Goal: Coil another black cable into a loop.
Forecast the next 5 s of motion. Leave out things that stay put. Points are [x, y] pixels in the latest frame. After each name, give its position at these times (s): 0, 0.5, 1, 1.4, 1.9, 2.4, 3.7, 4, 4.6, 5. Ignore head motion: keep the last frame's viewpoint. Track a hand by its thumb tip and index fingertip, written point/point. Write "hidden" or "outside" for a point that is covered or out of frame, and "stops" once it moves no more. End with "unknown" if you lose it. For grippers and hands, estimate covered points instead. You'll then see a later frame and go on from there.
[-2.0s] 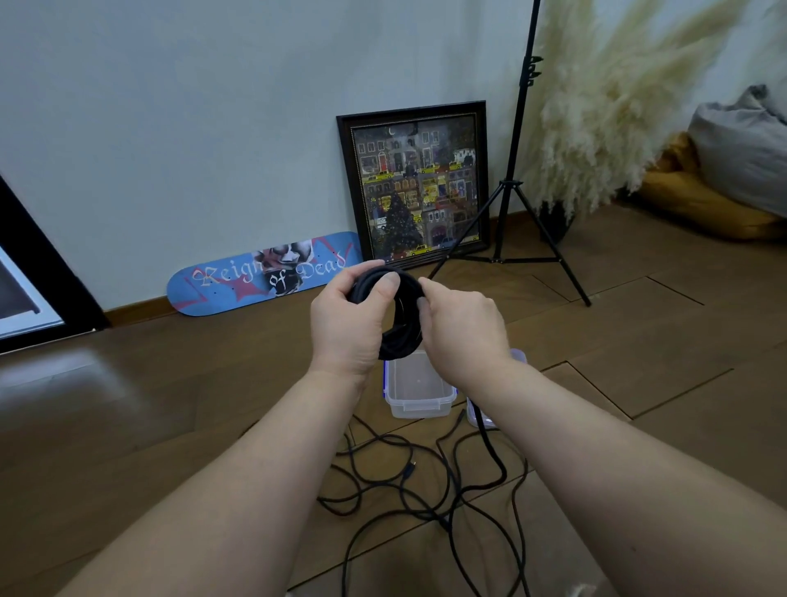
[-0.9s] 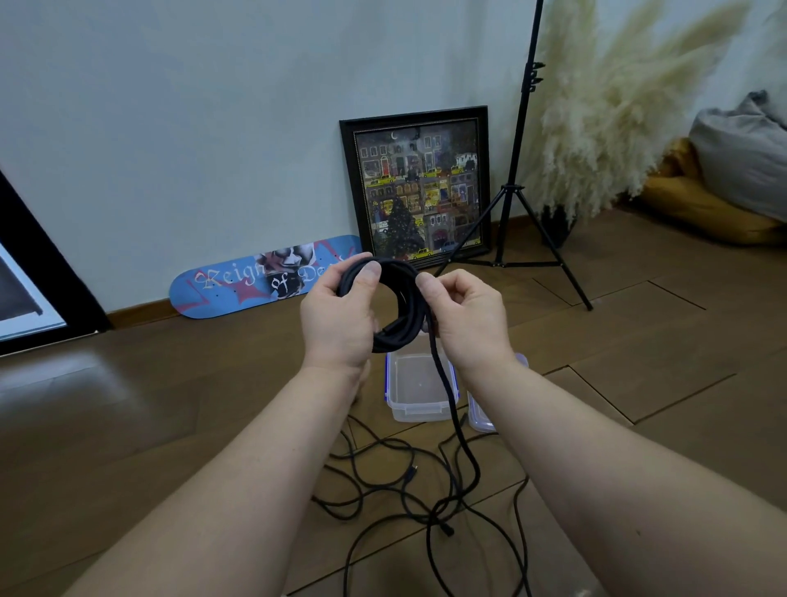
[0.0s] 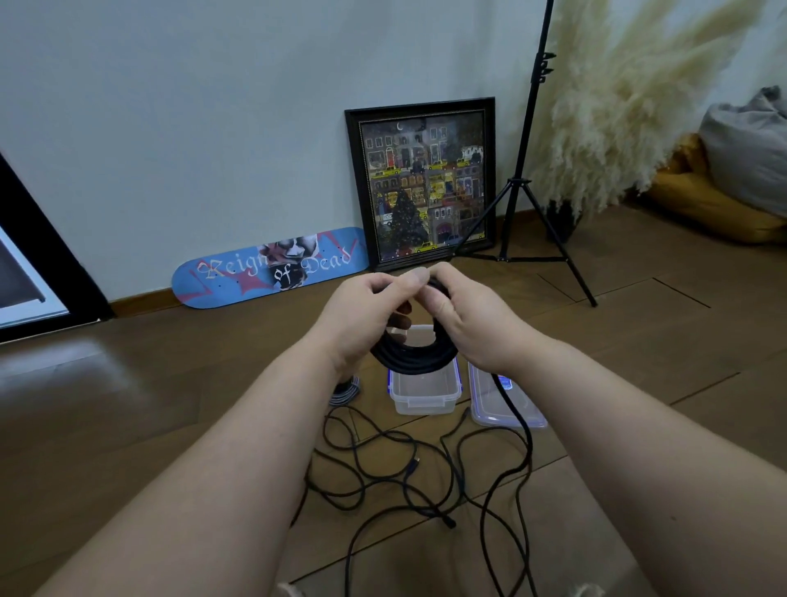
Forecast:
thick black cable: [421, 356] [420, 323] [431, 342] [429, 342] [413, 323] [343, 310] [428, 343] [402, 326] [408, 327] [424, 327]
left hand: [430, 268]/[421, 298] [382, 233]/[382, 289] [409, 260]/[419, 272] [406, 263]/[422, 245] [377, 246]/[385, 245] [293, 256]/[295, 255] [408, 272]/[411, 268] [368, 258]/[368, 254] [385, 255]/[382, 251] [397, 256]/[396, 249]
right hand: [416, 284]/[412, 287] [438, 255]/[406, 274] [433, 254]/[423, 285] [429, 256]/[417, 280] [430, 290]/[431, 300] [464, 310]/[452, 307] [404, 283]/[433, 277] [428, 286]/[435, 290] [426, 276]/[435, 295] [445, 248]/[443, 289]

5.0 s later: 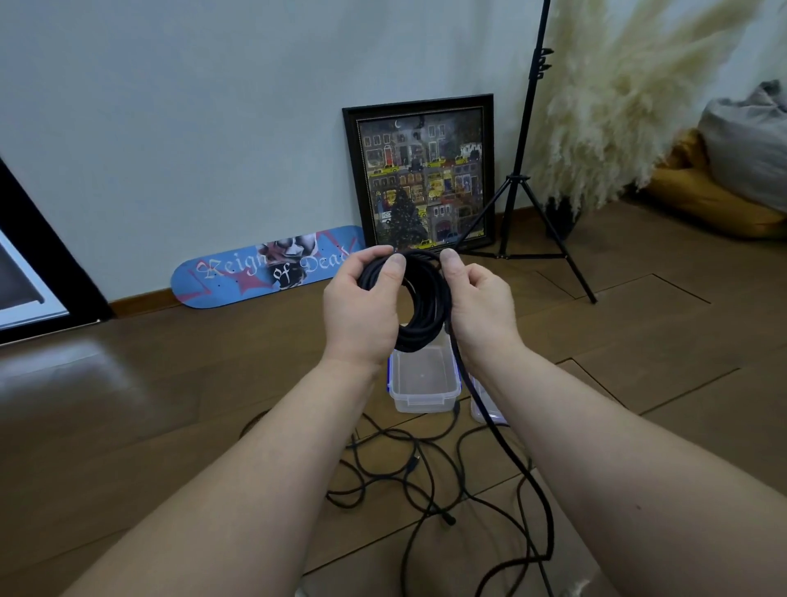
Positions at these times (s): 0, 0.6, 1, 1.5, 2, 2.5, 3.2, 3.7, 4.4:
thick black cable: [422, 325] [429, 329] [421, 354] [422, 334] [416, 353] [417, 340] [361, 317] [337, 317] [339, 321]
left hand: [394, 254]/[393, 247] [408, 253]/[406, 253] [410, 254]/[413, 293] [403, 238]/[401, 281] [409, 257]/[403, 301] [397, 243]/[402, 280] [315, 242]/[311, 295] [283, 255]/[293, 302] [276, 265]/[292, 311]
right hand: [443, 246]/[441, 287] [459, 232]/[431, 275] [425, 255]/[420, 291] [428, 239]/[422, 281] [412, 261]/[406, 293] [421, 258]/[422, 272] [452, 333]/[451, 321] [467, 267]/[468, 274] [450, 297]/[453, 289]

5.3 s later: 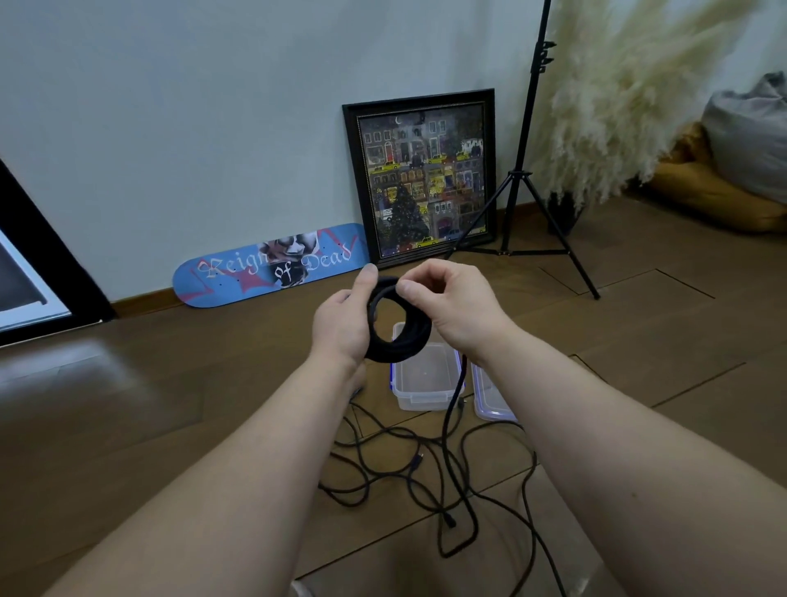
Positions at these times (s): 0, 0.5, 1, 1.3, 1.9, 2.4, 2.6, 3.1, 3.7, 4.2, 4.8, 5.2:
thick black cable: [412, 341] [423, 351] [427, 345] [418, 332] [417, 321] [427, 324] [429, 328] [427, 329] [432, 316] [424, 313] [429, 313] [426, 304]
left hand: [369, 264]/[375, 297] [385, 269]/[403, 294] [400, 276]/[403, 294] [381, 268]/[387, 291] [387, 258]/[382, 278] [393, 256]/[395, 282] [402, 255]/[404, 281] [392, 257]/[399, 285] [409, 248]/[403, 270] [382, 251]/[388, 271] [402, 251]/[402, 265] [394, 240]/[400, 246]
right hand: [398, 286]/[398, 289] [404, 279]/[431, 285] [416, 280]/[439, 296] [422, 304]/[430, 291] [439, 263]/[437, 274] [443, 250]/[451, 267] [448, 243]/[454, 259] [444, 254]/[449, 269] [462, 240]/[436, 253] [433, 280]/[423, 286] [446, 247]/[419, 253] [448, 235]/[431, 237]

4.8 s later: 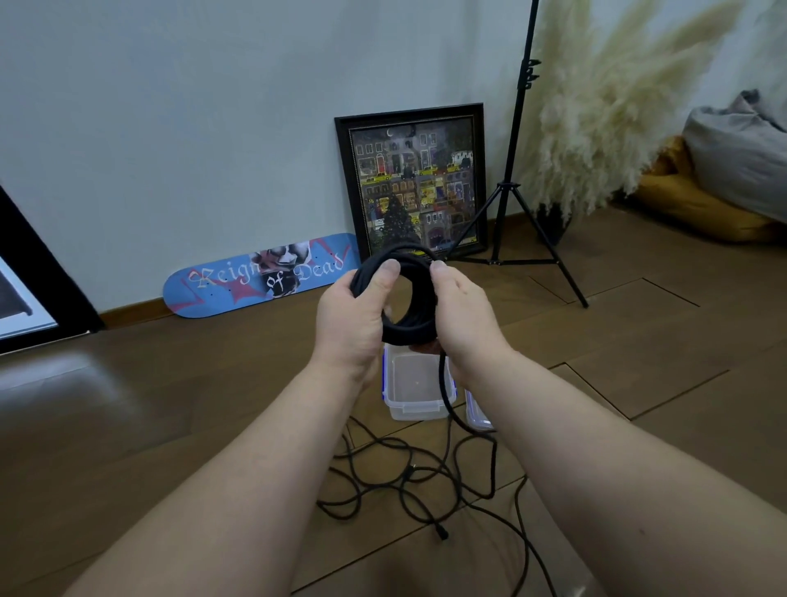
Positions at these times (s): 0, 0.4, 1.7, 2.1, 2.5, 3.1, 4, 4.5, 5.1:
thick black cable: [416, 324] [413, 315] [410, 335] [381, 323] [333, 317] [342, 322] [337, 335] [344, 335] [343, 340]
left hand: [389, 263]/[389, 277] [381, 252]/[387, 258] [395, 272]/[384, 280] [353, 258]/[345, 275] [281, 265]/[285, 302] [293, 262]/[300, 300] [297, 281]/[291, 309] [307, 282]/[303, 311] [322, 286]/[305, 309]
right hand: [432, 259]/[406, 265] [434, 248]/[418, 249] [422, 284]/[424, 275] [419, 311]/[412, 279] [466, 307]/[476, 306] [474, 299]/[472, 302] [465, 295]/[455, 294] [475, 267]/[473, 281] [406, 380]/[413, 391]

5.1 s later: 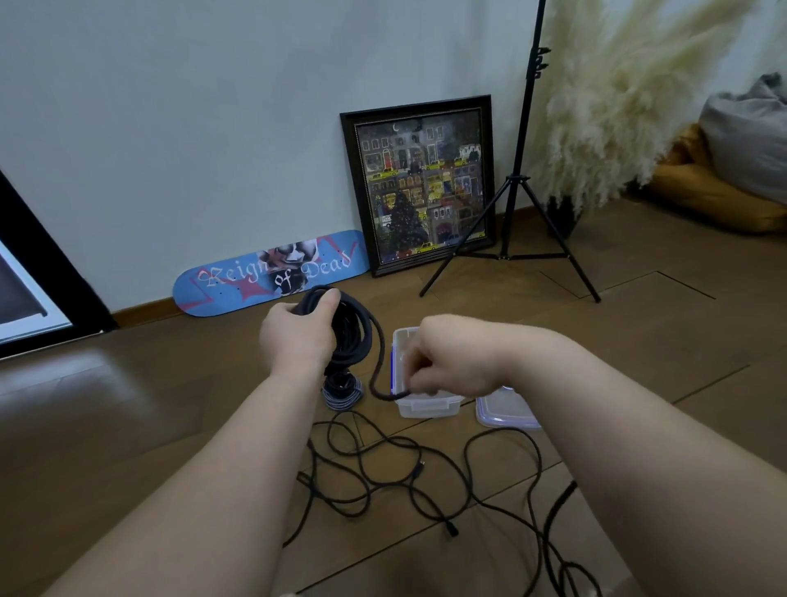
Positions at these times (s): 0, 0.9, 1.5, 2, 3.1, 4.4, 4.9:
thick black cable: [352, 338] [420, 344] [394, 322] [395, 323] [419, 352] [419, 338] [420, 336]
left hand: [330, 284]/[313, 307] [391, 277]/[391, 295] [337, 247]/[352, 288] [318, 262]/[350, 275] [367, 265]/[389, 296] [384, 269]/[387, 287] [377, 259]/[387, 284]
right hand: [416, 380]/[423, 391] [404, 289]/[427, 286] [418, 282]/[421, 291] [416, 286]/[418, 297] [423, 280]/[431, 287] [424, 280]/[424, 269] [434, 261]/[420, 259]

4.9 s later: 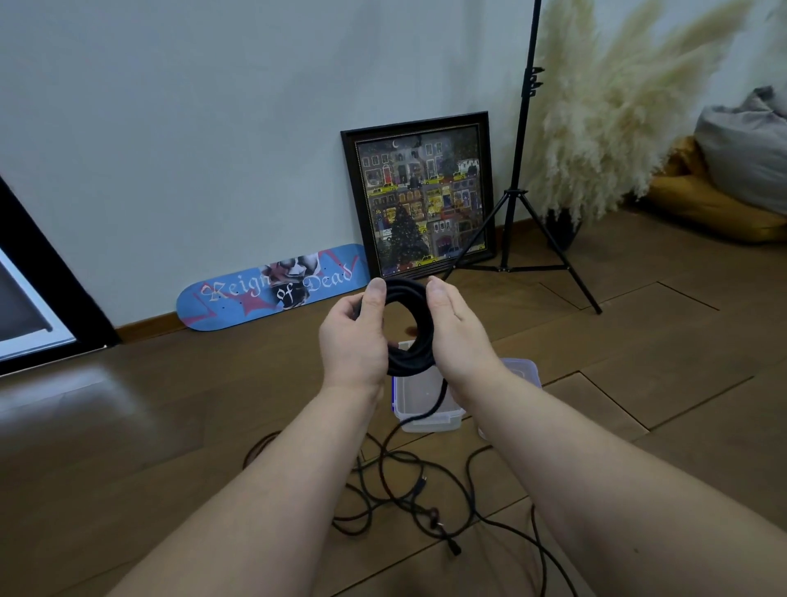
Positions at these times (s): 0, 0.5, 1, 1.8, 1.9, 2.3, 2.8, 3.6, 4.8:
thick black cable: [417, 352] [427, 350] [425, 384] [429, 373] [431, 370] [431, 376] [358, 328] [424, 384] [372, 328]
left hand: [373, 277]/[384, 302] [397, 271]/[404, 305] [404, 273]/[402, 332] [421, 290]/[413, 323] [415, 284]/[413, 313] [415, 288]/[424, 312] [303, 273]/[317, 294] [381, 283]/[415, 324] [317, 274]/[326, 282]
right hand: [430, 279]/[416, 276] [449, 258]/[442, 300] [410, 283]/[419, 313] [455, 264]/[441, 315] [444, 261]/[423, 311] [437, 261]/[432, 317] [464, 370]/[450, 361] [383, 335]/[396, 282] [404, 369]/[402, 378]

